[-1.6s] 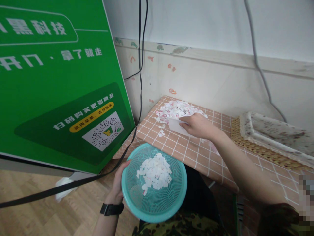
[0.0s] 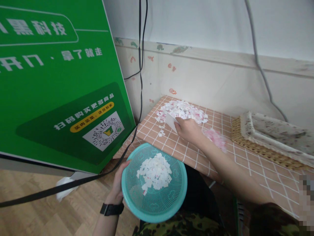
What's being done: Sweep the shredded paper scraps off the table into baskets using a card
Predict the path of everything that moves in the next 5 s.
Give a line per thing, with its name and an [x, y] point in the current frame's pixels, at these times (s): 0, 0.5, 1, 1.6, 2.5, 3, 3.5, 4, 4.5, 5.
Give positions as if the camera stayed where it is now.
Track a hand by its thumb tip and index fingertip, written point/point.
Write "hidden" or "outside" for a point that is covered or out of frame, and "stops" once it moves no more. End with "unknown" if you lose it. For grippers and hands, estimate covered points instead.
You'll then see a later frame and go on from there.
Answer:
white card: [171, 122] [172, 119] [170, 117] [173, 118] [183, 125] [183, 128] [184, 133] [182, 134] [177, 128] [176, 126]
right hand: [177, 123]/[178, 124] [177, 119]/[178, 120] [176, 116]/[177, 118] [180, 117]/[181, 119] [191, 123]/[189, 124] [191, 126]/[188, 126] [192, 131]/[188, 131] [189, 133]/[186, 132] [183, 127]/[182, 128] [181, 124]/[182, 127]

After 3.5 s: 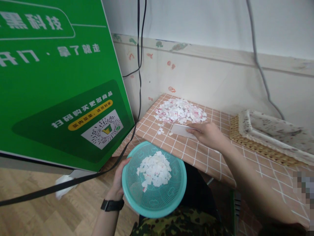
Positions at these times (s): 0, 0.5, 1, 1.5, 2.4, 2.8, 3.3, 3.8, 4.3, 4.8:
white card: [183, 131] [181, 132] [176, 125] [175, 124] [176, 124] [173, 122] [172, 120] [175, 119] [176, 119] [178, 122]
pile of white and pink paper scraps: [180, 111] [180, 111] [180, 111] [180, 111] [180, 111] [180, 108] [174, 107] stops
right hand: [191, 129]/[187, 129] [188, 131]/[185, 129] [182, 124]/[181, 126] [180, 122]/[181, 125] [181, 122]/[181, 125] [178, 121]/[178, 123] [180, 117]/[180, 119] [183, 116]/[182, 118] [184, 118]/[184, 120] [185, 119]/[186, 123]

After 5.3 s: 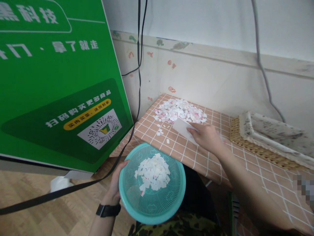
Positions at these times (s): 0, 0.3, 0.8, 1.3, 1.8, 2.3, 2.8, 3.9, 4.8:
teal plastic colander basket: [152, 184] [152, 183] [152, 183] [153, 182] [154, 181] [154, 181] [154, 183] [166, 188] [170, 186]
white card: [184, 130] [179, 127] [162, 122] [171, 136] [168, 152] [162, 145] [198, 130] [194, 136] [201, 131]
left hand: [130, 163]/[132, 164] [130, 162]/[131, 163] [130, 162]/[133, 162] [131, 162]/[133, 162] [132, 161]/[133, 161] [131, 161]/[134, 161] [132, 163]/[135, 162] [148, 164]/[151, 165] [151, 161]/[154, 163]
right hand: [191, 129]/[191, 131] [186, 128]/[185, 128] [170, 125]/[169, 125] [180, 141]/[177, 136] [180, 162]/[172, 154] [173, 155]/[166, 148] [205, 130]/[205, 124] [201, 136]/[202, 130] [209, 130]/[211, 124]

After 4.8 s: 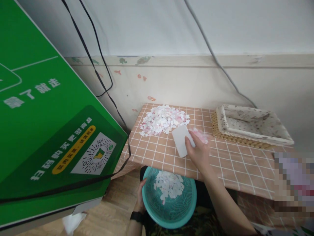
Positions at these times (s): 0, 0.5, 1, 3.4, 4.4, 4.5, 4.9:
white card: [183, 140] [180, 134] [173, 121] [170, 127] [167, 133] [171, 134] [172, 135]
left hand: [147, 178]/[151, 178] [147, 174]/[151, 173] stops
right hand: [189, 138]/[190, 131] [183, 131]/[183, 126] [178, 118]/[174, 114] [173, 122]/[168, 121] [172, 127]/[167, 127] [173, 129]/[168, 129] [174, 131]/[169, 130]

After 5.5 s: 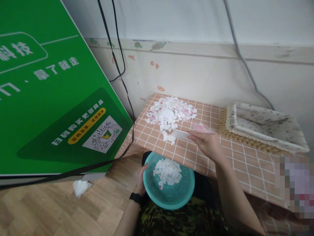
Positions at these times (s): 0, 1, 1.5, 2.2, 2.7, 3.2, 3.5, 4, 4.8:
teal plastic colander basket: [168, 180] [169, 186] [170, 186] [170, 187] [170, 187] [168, 187] stops
white card: [181, 135] [177, 146] [191, 146] [193, 160] [187, 167] [182, 150] [178, 159] [175, 139] [179, 152]
right hand: [192, 136]/[188, 132] [188, 152]/[180, 147] [202, 157]/[195, 148] [206, 169]/[198, 161] [200, 176]/[194, 166] [195, 158]/[187, 151] [192, 170]/[183, 162] [191, 148]/[183, 142] [193, 161]/[186, 151]

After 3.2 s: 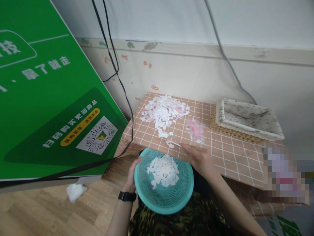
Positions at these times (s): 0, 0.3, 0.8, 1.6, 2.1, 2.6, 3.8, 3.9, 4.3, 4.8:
teal plastic colander basket: [164, 180] [164, 180] [163, 179] [162, 179] [161, 179] [161, 179] [158, 177] stops
white card: [176, 144] [172, 153] [169, 135] [173, 146] [169, 134] [170, 136] [166, 128] [165, 128] [163, 127] [170, 123]
right hand: [188, 151]/[180, 145] [185, 161]/[177, 154] [184, 142]/[176, 137] [186, 153]/[179, 144] [178, 137]/[172, 132] [179, 139]/[173, 136] [176, 132]/[171, 128] [175, 131]/[170, 127] [171, 128]/[166, 124] [178, 123]/[175, 120]

